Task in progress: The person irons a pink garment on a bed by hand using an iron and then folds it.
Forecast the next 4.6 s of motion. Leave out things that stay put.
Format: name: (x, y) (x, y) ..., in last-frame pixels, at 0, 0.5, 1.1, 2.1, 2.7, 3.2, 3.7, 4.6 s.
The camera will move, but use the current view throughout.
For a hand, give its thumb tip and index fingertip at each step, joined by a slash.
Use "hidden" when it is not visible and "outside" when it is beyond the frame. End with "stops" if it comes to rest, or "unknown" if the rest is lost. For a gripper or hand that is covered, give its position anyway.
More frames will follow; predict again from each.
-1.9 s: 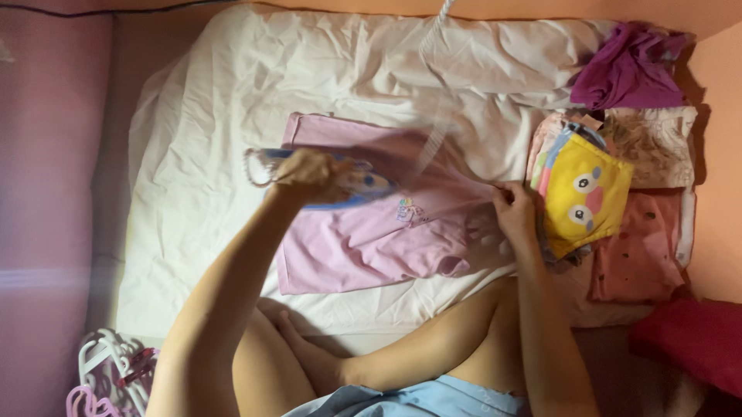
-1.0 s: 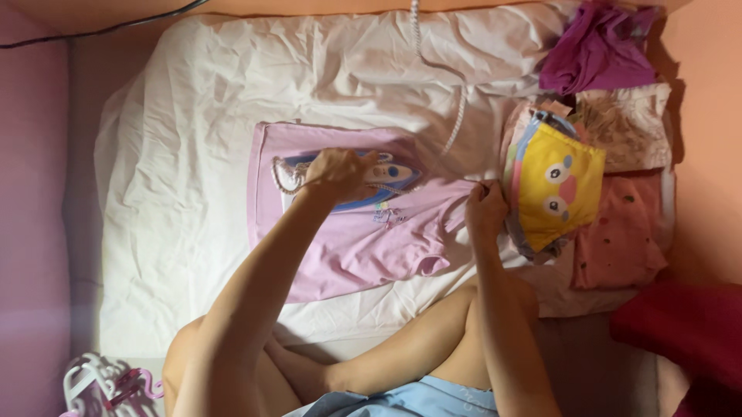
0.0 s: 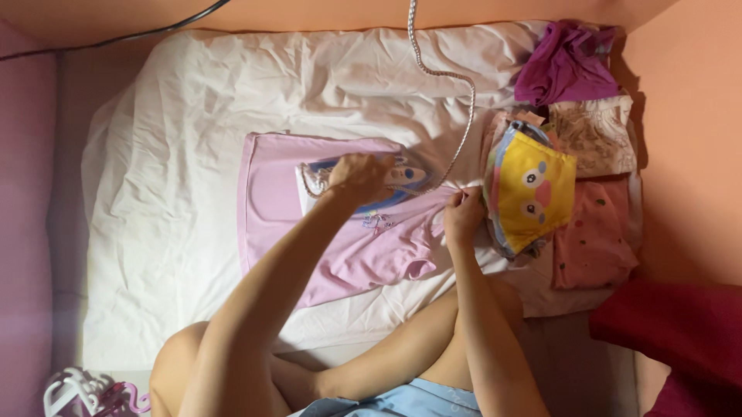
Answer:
blue and white iron: (366, 183) (347, 168) (350, 186) (162, 203) (111, 222) (96, 208) (142, 218) (185, 227)
light pink top: (340, 220) (341, 217) (336, 215) (342, 219) (339, 220) (333, 197) (334, 188) (334, 172)
left hand: (394, 188)/(384, 165) (385, 160)/(365, 143) (375, 201)/(385, 167) (176, 190)/(143, 179) (116, 216)/(77, 224) (100, 209)/(52, 213) (155, 209)/(116, 193) (196, 217)/(160, 206)
right hand: (461, 191)/(464, 192) (460, 194)/(463, 194) (461, 189)/(462, 190) (396, 196)/(393, 177) (296, 158)/(304, 135) (281, 95)/(282, 88) (388, 153)/(395, 147) (387, 222)/(400, 220)

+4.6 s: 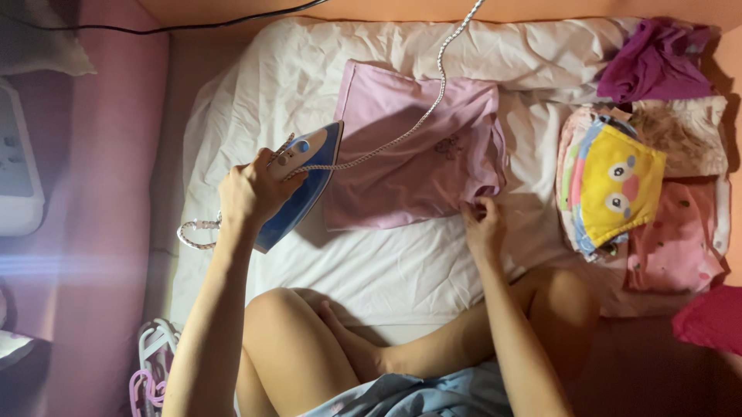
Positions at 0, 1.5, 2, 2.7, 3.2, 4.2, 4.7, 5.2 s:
blue and white iron: (292, 183) (336, 200) (341, 208) (433, 213) (372, 208) (335, 195) (330, 194) (362, 175)
left hand: (303, 174)/(273, 162) (346, 216)/(345, 185) (356, 225)/(357, 195) (455, 230)/(454, 204) (398, 228)/(406, 195) (350, 195)/(338, 170) (346, 206)/(348, 179) (391, 177)/(376, 153)
right hand: (463, 204)/(476, 202) (483, 220)/(493, 218) (495, 221)/(500, 217) (501, 225)/(503, 222) (506, 225)/(504, 224) (498, 164)/(532, 158) (498, 114)/(509, 112) (514, 118)/(526, 119)

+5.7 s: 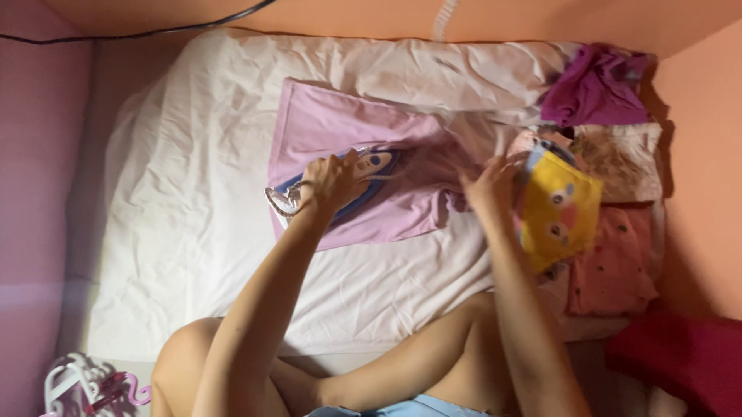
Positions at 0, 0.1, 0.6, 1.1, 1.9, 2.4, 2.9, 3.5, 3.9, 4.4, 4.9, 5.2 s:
blue and white iron: (343, 183) (343, 186) (378, 185) (396, 187) (426, 173) (291, 204) (407, 172) (161, 220) (70, 208) (87, 237) (78, 277) (78, 277)
light pink top: (362, 166) (357, 164) (360, 165) (369, 164) (361, 160) (367, 161) (358, 162) (349, 173) (349, 173) (349, 173) (374, 173) (373, 182)
left hand: (367, 181)/(350, 161) (372, 198)/(364, 170) (403, 193)/(400, 166) (421, 183)/(420, 163) (460, 180)/(453, 151) (305, 211)/(297, 181) (430, 167)/(431, 147) (178, 202)/(144, 203) (101, 217)/(67, 225) (158, 250)/(72, 249) (277, 261)/(265, 248) (350, 254)/(344, 231)
right hand: (463, 171)/(501, 148) (460, 178)/(487, 166) (480, 181)/(481, 179) (495, 195)/(498, 194) (488, 196)/(497, 190) (470, 190)/(493, 186) (474, 196)/(486, 191) (420, 199)/(438, 178) (349, 218)/(364, 187) (407, 215)/(423, 203) (428, 209)/(440, 212) (436, 220)/(441, 219)

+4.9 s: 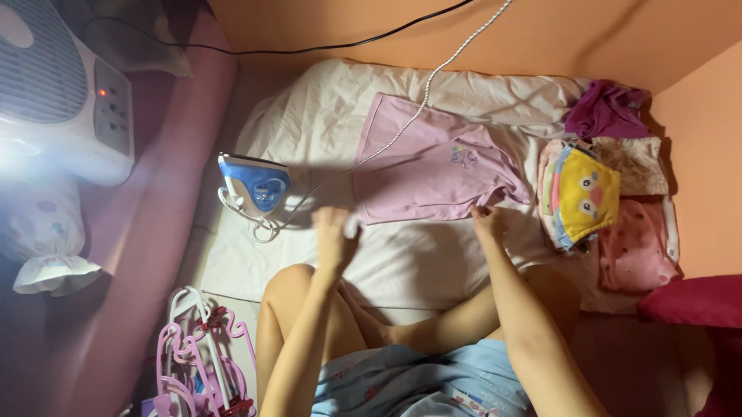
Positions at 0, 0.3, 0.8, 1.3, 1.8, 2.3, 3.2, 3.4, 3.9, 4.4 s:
light pink top: (431, 166) (435, 164) (458, 182) (493, 224) (443, 284) (513, 213) (621, 189) (719, 193) (508, 209) (414, 190)
left hand: (355, 227)/(350, 213) (408, 233)/(405, 213) (405, 178)/(409, 175) (389, 147)/(385, 148) (517, 164)/(500, 126) (399, 223)/(401, 200) (419, 173)/(428, 161) (493, 252)/(502, 213) (408, 241)/(405, 238) (334, 228)/(333, 228)
right hand: (470, 205)/(479, 210) (478, 212)/(482, 214) (515, 205)/(515, 194) (604, 160)/(614, 155) (486, 183)/(488, 143) (632, 18)/(622, 24) outside outside (558, 84)/(561, 87) (426, 114)/(426, 108)

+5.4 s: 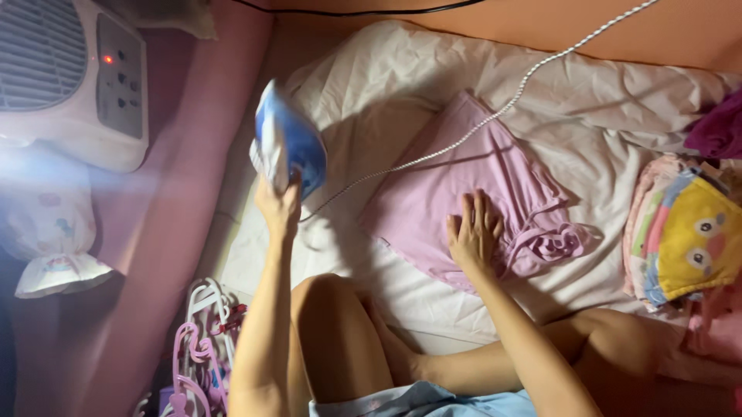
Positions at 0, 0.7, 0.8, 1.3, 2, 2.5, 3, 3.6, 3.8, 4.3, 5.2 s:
blue and white iron: (288, 145) (376, 216) (382, 207) (401, 197) (432, 156) (440, 162) (462, 150) (484, 157) (516, 161) (479, 139) (472, 156)
light pink top: (464, 199) (464, 199) (464, 199) (472, 202) (466, 200) (476, 197) (485, 201) (486, 203) (475, 200) (476, 199) (485, 198)
left hand: (298, 172)/(279, 159) (385, 201)/(375, 175) (385, 199)/(374, 174) (410, 196)/(407, 169) (443, 160)/(439, 133) (445, 165)/(448, 140) (469, 149)/(469, 126) (475, 174)/(467, 151) (518, 186)/(520, 162) (470, 159)/(472, 133) (472, 173)/(463, 150)
right hand: (450, 217)/(466, 194) (491, 189)/(511, 172) (493, 186)/(514, 172) (484, 118)/(493, 116) (487, 122)/(492, 118) (529, 161)/(540, 154) (558, 168)/(559, 173) (572, 194)/(578, 196) (574, 197)/(580, 200) (580, 196)/(578, 197) (509, 242)/(521, 242)

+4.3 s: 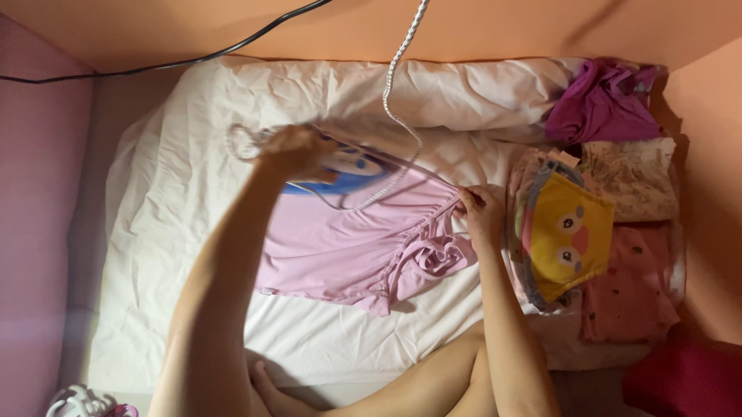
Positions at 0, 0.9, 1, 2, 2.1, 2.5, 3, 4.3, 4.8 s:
blue and white iron: (325, 166) (329, 181) (327, 180) (340, 206) (325, 208) (383, 213) (388, 222) (306, 238) (328, 247)
left hand: (334, 183)/(331, 153) (343, 194)/(331, 171) (342, 200)/(319, 173) (352, 219)/(342, 194) (342, 219)/(332, 193) (409, 220)/(392, 206) (414, 228)/(396, 213) (313, 267)/(320, 237) (335, 274)/(338, 248)
right hand: (462, 191)/(462, 191) (401, 256)/(411, 253) (400, 259)/(413, 253) (439, 200)/(448, 207) (451, 196)/(458, 202) (465, 188)/(468, 191) (466, 190)/(465, 191) (393, 326)/(399, 323) (411, 284)/(419, 279)

